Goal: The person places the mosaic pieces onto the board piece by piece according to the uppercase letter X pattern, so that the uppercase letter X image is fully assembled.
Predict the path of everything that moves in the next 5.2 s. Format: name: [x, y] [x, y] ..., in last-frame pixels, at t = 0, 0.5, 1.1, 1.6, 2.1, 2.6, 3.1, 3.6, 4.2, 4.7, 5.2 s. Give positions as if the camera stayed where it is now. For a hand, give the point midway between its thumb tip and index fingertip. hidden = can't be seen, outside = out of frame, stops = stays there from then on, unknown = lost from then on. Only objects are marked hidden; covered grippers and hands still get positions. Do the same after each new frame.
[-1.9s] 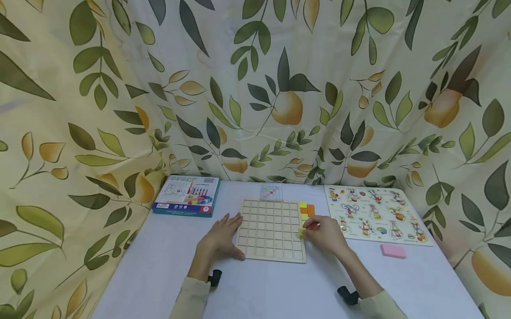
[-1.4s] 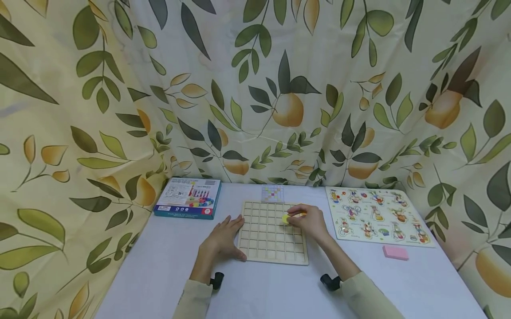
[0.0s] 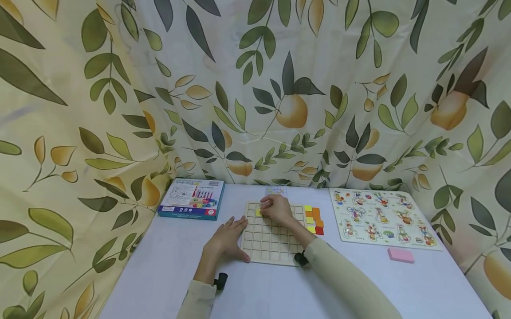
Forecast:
yellow square mosaic tile: [311, 228] [311, 228] [311, 228] [311, 229] [312, 229] [311, 227] [296, 224] [283, 221] [269, 220] stops
right hand: [269, 206] [272, 208] [300, 210] [320, 225] [321, 228] [321, 220] [307, 217] [292, 214] [279, 214] [276, 216] [280, 215]

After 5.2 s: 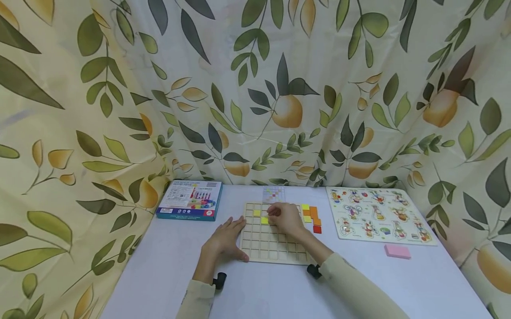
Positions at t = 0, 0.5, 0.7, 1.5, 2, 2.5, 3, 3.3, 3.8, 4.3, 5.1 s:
red square mosaic tile: [317, 229] [317, 229] [317, 229] [317, 228] [317, 228] [316, 231] [312, 227] [303, 227] [291, 227] [277, 228] [272, 228]
right hand: [278, 214] [298, 212] [308, 212] [325, 228] [326, 227] [324, 229] [323, 223] [314, 221] [300, 221] [287, 222] [281, 223]

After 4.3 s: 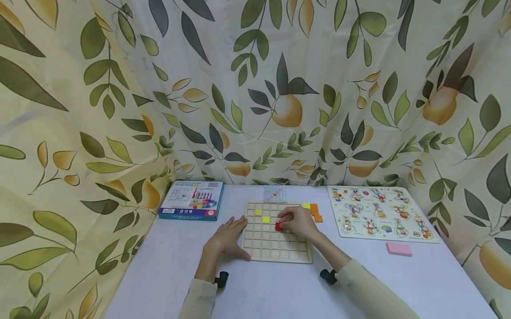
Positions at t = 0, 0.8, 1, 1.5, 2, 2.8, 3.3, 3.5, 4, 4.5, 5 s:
yellow square mosaic tile: [309, 218] [309, 218] [309, 218] hidden hidden [310, 219] [308, 219] [299, 221] [287, 229] [285, 234] [283, 235]
right hand: [288, 221] [283, 223] [286, 220] [305, 214] [316, 216] [319, 219] [316, 214] [309, 215] [297, 224] [293, 230] [293, 231]

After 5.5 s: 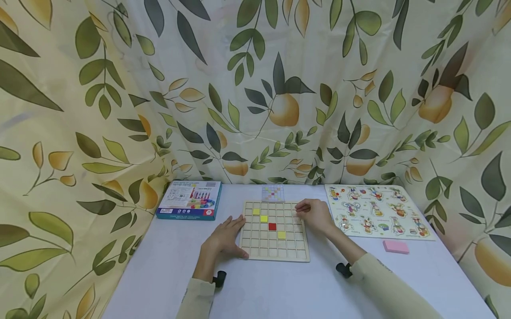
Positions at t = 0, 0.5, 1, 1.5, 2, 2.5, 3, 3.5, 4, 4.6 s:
yellow square mosaic tile: [304, 204] [304, 204] [304, 204] [305, 205] [305, 208] [301, 216] [294, 233] [291, 243] stops
right hand: [306, 211] [312, 202] [311, 202] [314, 203] [315, 204] [311, 212] [303, 229] [299, 238] [300, 238] [316, 212]

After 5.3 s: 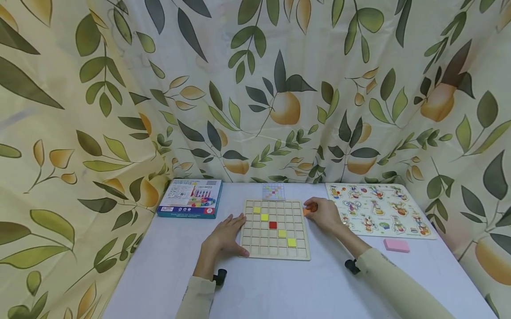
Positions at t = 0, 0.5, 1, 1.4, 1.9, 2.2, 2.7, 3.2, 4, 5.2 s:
orange square mosaic tile: [307, 212] [308, 214] [302, 212] [294, 211] [289, 211] stops
orange square mosaic tile: [319, 216] [319, 216] [319, 216] [319, 216] [319, 216] [319, 216] [319, 216] [319, 216] [319, 217] [291, 216]
right hand: [314, 210] [315, 212] [311, 206] [302, 206] [297, 206] [296, 206] [301, 205] [322, 205] [327, 213] [301, 209]

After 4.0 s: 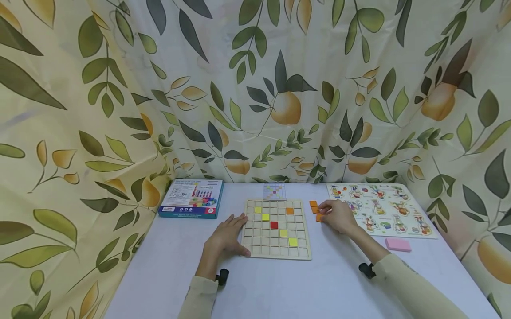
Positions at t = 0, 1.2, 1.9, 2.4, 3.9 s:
orange square mosaic tile: [320, 217] [293, 216] [283, 217] stops
right hand: [328, 213] [302, 209] [292, 212] [296, 210] [323, 207]

